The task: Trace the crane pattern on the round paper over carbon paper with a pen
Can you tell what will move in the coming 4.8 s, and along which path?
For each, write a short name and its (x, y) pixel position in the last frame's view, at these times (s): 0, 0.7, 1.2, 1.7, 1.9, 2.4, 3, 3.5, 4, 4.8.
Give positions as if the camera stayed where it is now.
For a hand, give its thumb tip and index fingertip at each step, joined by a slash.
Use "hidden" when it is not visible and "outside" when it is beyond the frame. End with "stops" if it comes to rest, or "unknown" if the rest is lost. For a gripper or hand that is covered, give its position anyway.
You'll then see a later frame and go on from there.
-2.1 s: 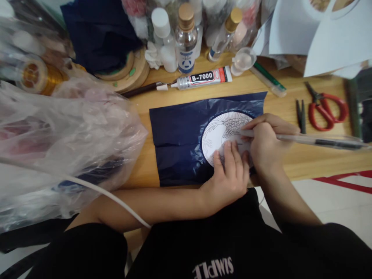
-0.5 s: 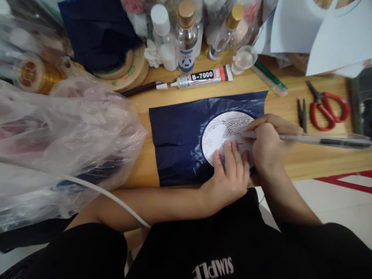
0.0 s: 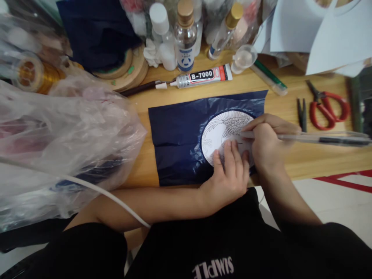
clear plastic pen: (302, 138) (303, 138) (341, 126) outside outside (343, 145) (339, 145) (330, 139) (298, 137) (297, 136)
left hand: (252, 183)/(245, 151) (251, 184)/(245, 151) (250, 183)/(246, 150) (247, 187)/(247, 150) (246, 186)/(247, 151) (246, 188)/(247, 151) (246, 188)/(246, 150) (248, 186)/(245, 152) (251, 183)/(244, 151) (254, 184)/(244, 151)
right hand: (257, 128)/(241, 129) (259, 128)/(246, 129) (316, 111)/(308, 113) (362, 116)/(342, 117) outside/(307, 126) (307, 115)/(287, 125) (299, 118)/(291, 123) (306, 96)/(255, 119) (251, 124)/(242, 127) (250, 124)/(241, 127)

